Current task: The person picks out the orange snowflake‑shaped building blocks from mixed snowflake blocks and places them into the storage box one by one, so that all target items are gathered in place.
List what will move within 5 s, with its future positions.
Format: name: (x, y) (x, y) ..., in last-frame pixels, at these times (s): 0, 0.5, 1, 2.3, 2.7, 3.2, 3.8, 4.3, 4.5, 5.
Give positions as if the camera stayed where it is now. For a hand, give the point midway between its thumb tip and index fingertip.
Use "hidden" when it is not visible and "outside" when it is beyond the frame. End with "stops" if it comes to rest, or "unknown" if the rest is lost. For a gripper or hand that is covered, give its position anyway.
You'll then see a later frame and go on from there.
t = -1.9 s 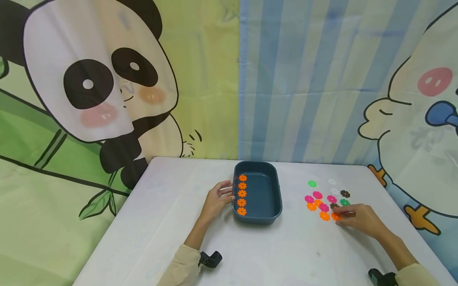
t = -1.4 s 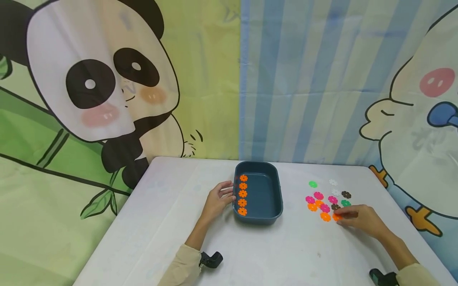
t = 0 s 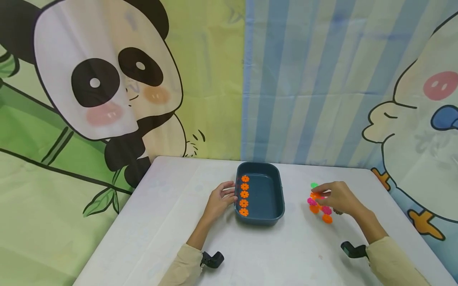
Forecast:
orange snowflake block: (316, 195) (286, 177) (264, 168) (251, 173) (252, 177) stops
right hand: (313, 198) (284, 178) (263, 170) (249, 174) (250, 177) (250, 179) (249, 177) (250, 179) (250, 179) (253, 170)

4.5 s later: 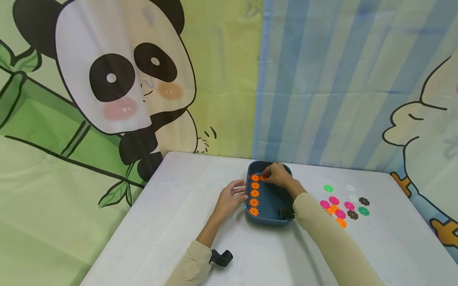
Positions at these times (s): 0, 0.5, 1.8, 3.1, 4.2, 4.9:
right hand: (261, 179) (264, 170) (335, 202) (332, 201) stops

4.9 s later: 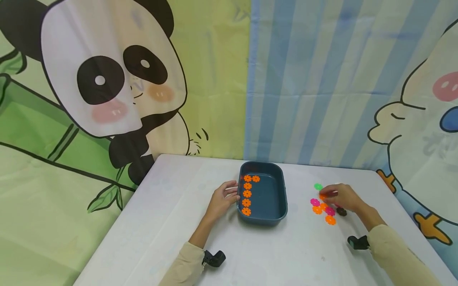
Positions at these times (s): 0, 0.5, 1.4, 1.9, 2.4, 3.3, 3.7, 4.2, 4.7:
orange snowflake block: (323, 196) (324, 195) (280, 180) (260, 182) (257, 185) stops
right hand: (320, 198) (321, 198) (278, 181) (258, 182) (254, 185) (261, 180) (297, 185) (321, 206) (322, 207)

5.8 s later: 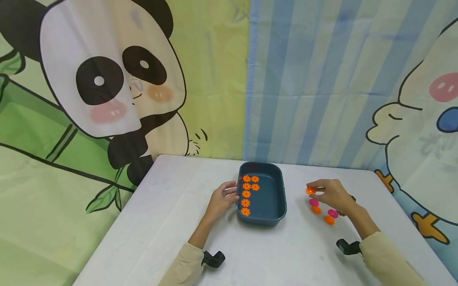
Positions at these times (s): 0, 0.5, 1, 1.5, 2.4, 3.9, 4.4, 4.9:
orange snowflake block: (311, 191) (277, 183) (256, 193) stops
orange snowflake block: (316, 210) (316, 210) (316, 210) (316, 210) (316, 210) (316, 209) (315, 201) (292, 187)
right hand: (307, 193) (275, 186) (253, 194) (250, 195) (279, 189) (316, 210) (316, 204) (291, 190)

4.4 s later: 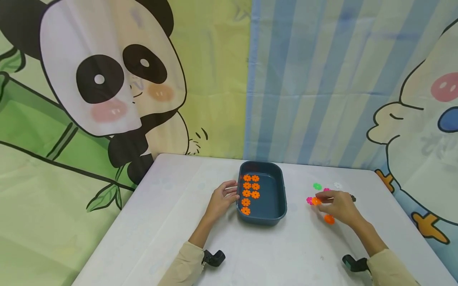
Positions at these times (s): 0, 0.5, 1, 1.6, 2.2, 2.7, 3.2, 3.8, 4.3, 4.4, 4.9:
orange snowflake block: (316, 201) (292, 187) (264, 191) (255, 200) stops
right hand: (316, 203) (292, 189) (264, 192) (253, 202) (251, 204) (271, 194) (315, 207) (326, 220) (326, 220) (326, 220) (326, 225)

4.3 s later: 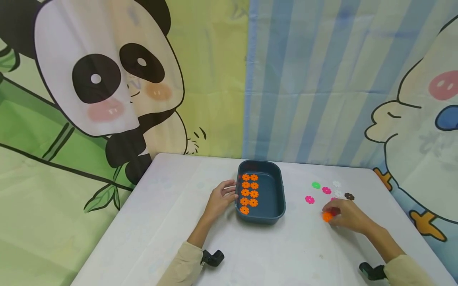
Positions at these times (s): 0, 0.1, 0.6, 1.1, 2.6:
orange snowflake block: (327, 216) (328, 217) (327, 219) (315, 209) (252, 210)
right hand: (324, 219) (325, 219) (325, 224) (314, 212) (251, 211)

